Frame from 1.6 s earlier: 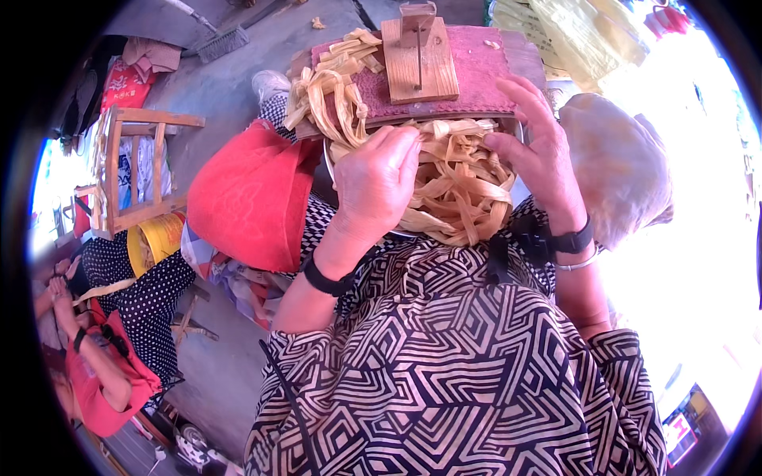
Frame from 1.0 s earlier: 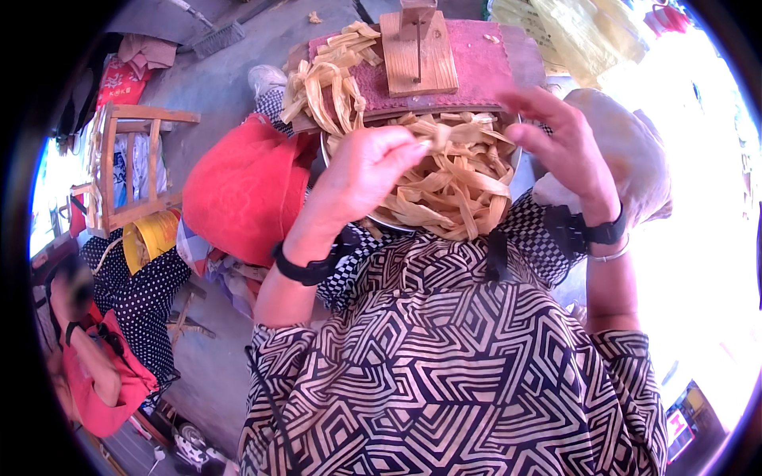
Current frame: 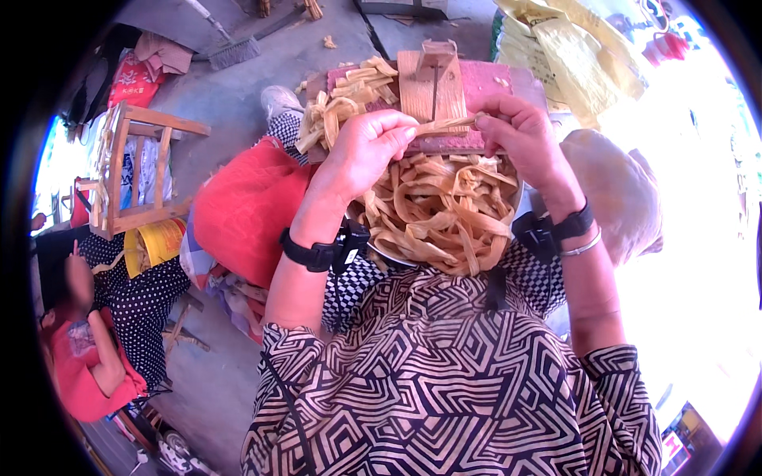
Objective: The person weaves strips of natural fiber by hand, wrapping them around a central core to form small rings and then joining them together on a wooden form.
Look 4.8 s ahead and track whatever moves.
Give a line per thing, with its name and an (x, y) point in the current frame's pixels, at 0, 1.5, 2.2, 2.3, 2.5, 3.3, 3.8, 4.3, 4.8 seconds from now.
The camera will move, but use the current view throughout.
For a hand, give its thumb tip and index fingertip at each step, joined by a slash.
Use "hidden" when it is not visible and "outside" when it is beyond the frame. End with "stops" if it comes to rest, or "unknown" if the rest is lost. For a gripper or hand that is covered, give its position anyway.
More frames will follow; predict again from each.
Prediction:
long pale yellow fiber strip: (443, 125) (503, 145) (474, 173) (475, 173) (476, 151) (474, 158) (570, 167) (467, 180) (463, 151)
left hand: (413, 129)/(420, 132) (501, 171)/(516, 167) (465, 179)/(473, 158) (470, 182)/(476, 160) (472, 154)/(465, 150) (435, 179)/(445, 161) (511, 213)/(525, 197) (463, 162)/(464, 189) (443, 149)/(441, 168)
right hand: (477, 121)/(470, 112) (513, 147)/(503, 132) (474, 164)/(453, 169) (475, 165)/(455, 167) (474, 163)/(473, 149) (490, 173)/(494, 145) (583, 161)/(574, 134) (510, 177)/(506, 128) (495, 149)/(485, 142)

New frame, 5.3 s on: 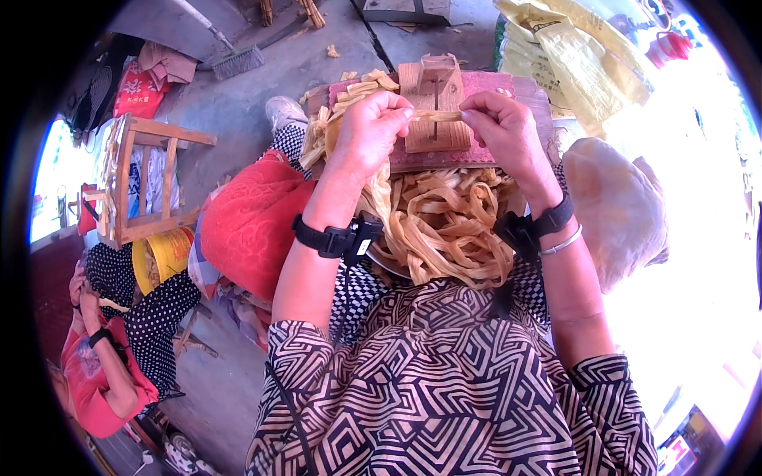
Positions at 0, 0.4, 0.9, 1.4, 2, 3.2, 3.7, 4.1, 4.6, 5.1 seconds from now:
long pale yellow fiber strip: (436, 115) (425, 130) (485, 197) (494, 160) (478, 181) (488, 184) (489, 255) (440, 120) (415, 117) (495, 179)
left hand: (412, 108)/(414, 110) (412, 123)/(411, 126) (461, 211)/(475, 191) (491, 191)/(506, 178) (461, 190)/(472, 163) (458, 204)/(464, 182) (461, 259)/(459, 242) (417, 122)/(422, 119) (409, 112)/(406, 111) (469, 209)/(478, 198)
right hand: (467, 114)/(464, 109) (484, 130)/(477, 126) (501, 140)/(496, 134) (491, 153)/(487, 136) (473, 175)/(457, 179) (487, 208)/(476, 169) (520, 253)/(518, 238) (473, 115)/(466, 115) (471, 124)/(469, 121) (508, 131)/(508, 126)

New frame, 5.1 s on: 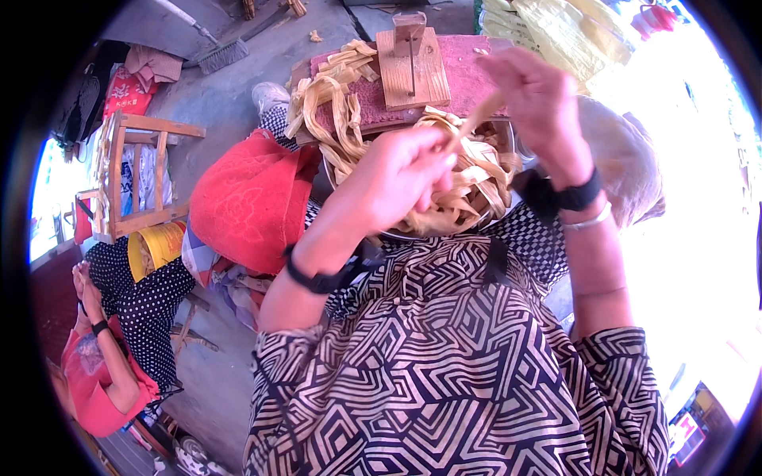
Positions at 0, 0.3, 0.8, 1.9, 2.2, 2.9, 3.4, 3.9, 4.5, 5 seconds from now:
long pale yellow fiber strip: (472, 123) (493, 335) (466, 115) (471, 139) (464, 116) (453, 147) (430, 110) (417, 86) (464, 152) (490, 125)
left hand: (447, 152)/(456, 143) (455, 223)/(491, 159) (458, 136)/(464, 133) (454, 149)/(461, 128) (462, 125)/(450, 120) (431, 146)/(427, 139) (411, 112)/(417, 117) (393, 77)/(393, 73) (439, 172)/(449, 174) (467, 138)/(488, 140)
right hand: (481, 77)/(480, 73) (505, 212)/(483, 211) (466, 115)/(459, 97) (466, 132)/(447, 140) (463, 131)/(464, 122) (454, 148)/(442, 111) (460, 108)/(455, 104) (447, 84)/(441, 74) (467, 108)/(474, 110) (476, 133)/(461, 115)

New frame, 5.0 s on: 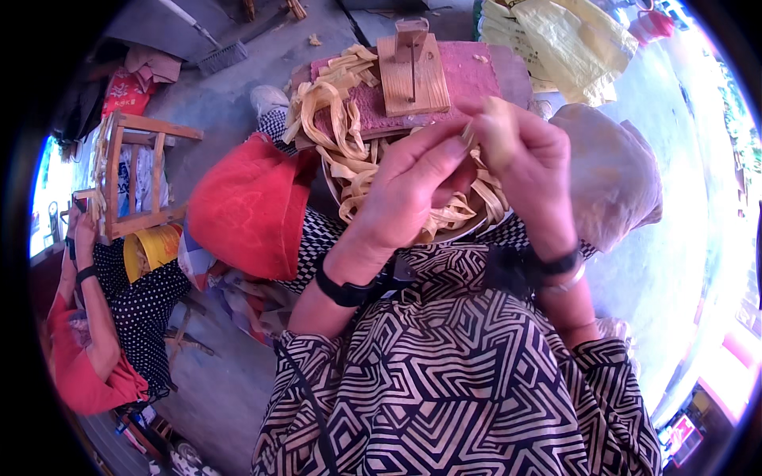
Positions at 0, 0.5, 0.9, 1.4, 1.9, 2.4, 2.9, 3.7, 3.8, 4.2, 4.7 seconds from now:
long pale yellow fiber strip: (494, 131) (465, 143) (475, 135) (420, 141) (375, 114) (427, 126) (417, 90) (520, 216) (501, 122) (455, 136) (466, 117)
left hand: (471, 144)/(491, 146) (447, 153)/(453, 143) (467, 145)/(458, 135) (408, 165)/(407, 162) (342, 140)/(353, 143) (404, 131)/(409, 140) (390, 84)/(391, 83) (489, 185)/(513, 173) (490, 157)/(503, 139) (442, 151)/(447, 140) (457, 134)/(453, 127)
right hand: (480, 140)/(465, 121) (462, 142)/(459, 142) (460, 144)/(454, 133) (475, 153)/(482, 103) (549, 113)/(541, 94) (451, 122)/(444, 121) (448, 86)/(447, 80) (531, 244)/(497, 232) (488, 135)/(475, 112) (455, 141)/(458, 143) (463, 137)/(461, 124)

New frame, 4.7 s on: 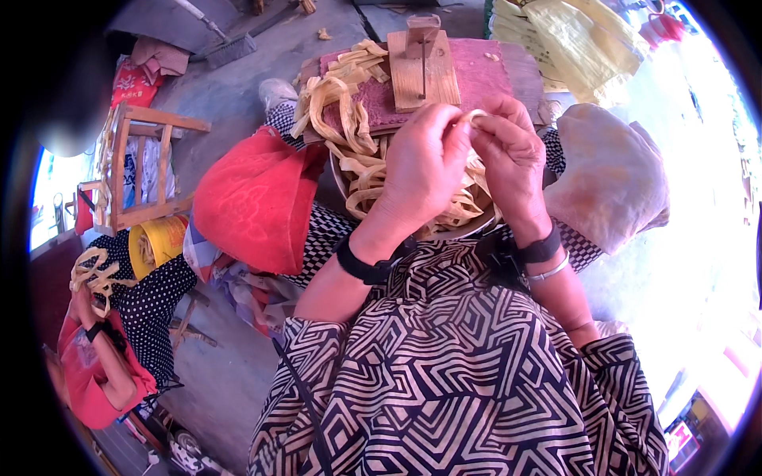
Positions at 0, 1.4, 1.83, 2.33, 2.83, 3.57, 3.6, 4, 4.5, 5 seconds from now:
long pale yellow fiber strip: (474, 117) (423, 95) (388, 86) (459, 155) (454, 187) (488, 124) (483, 124) (472, 148) (474, 130) (449, 154)
left hand: (465, 132)/(461, 126) (402, 87)/(402, 85) (395, 88)/(400, 84) (464, 163)/(467, 157) (446, 203)/(452, 218) (490, 160)/(500, 136) (484, 157)/(494, 135) (452, 153)/(462, 135) (468, 145)/(466, 155) (421, 158)/(429, 143)
right hand: (470, 136)/(469, 123) (452, 89)/(451, 85) (474, 114)/(462, 95) (474, 179)/(479, 170) (446, 154)/(462, 156) (484, 125)/(477, 106) (482, 128)/(474, 111) (462, 146)/(449, 152) (479, 139)/(480, 127) (478, 146)/(472, 102)

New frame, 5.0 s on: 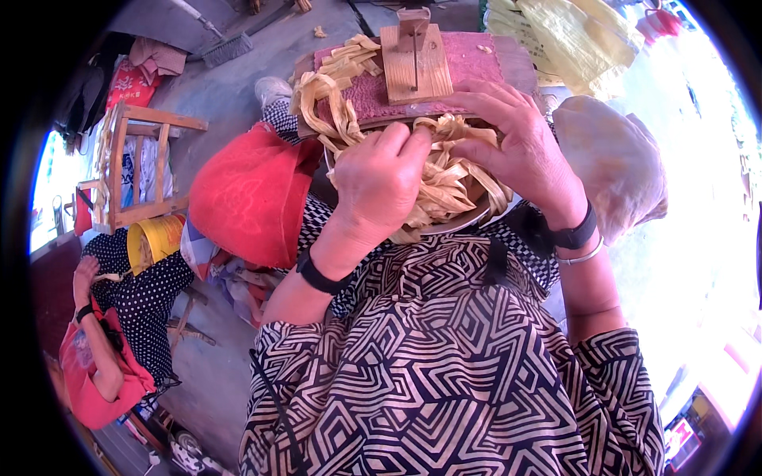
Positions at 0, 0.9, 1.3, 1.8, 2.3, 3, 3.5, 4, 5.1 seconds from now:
long pale yellow fiber strip: (443, 145) (454, 153) (456, 153) (423, 74) (429, 95) (465, 106) (465, 135) (461, 121) (451, 146)
left hand: (414, 149)/(422, 134) (450, 146)/(454, 164) (433, 139)/(436, 163) (398, 78)/(400, 78) (419, 93)/(422, 97) (466, 127)/(475, 122) (445, 144)/(458, 116) (451, 129)/(452, 137) (439, 143)/(429, 163)
right hand: (472, 137)/(466, 91) (478, 148)/(460, 120) (487, 150)/(478, 142) (450, 74)/(447, 71) (445, 86)/(444, 83) (464, 106)/(457, 89) (462, 125)/(448, 140) (469, 123)/(471, 111) (463, 146)/(460, 142)

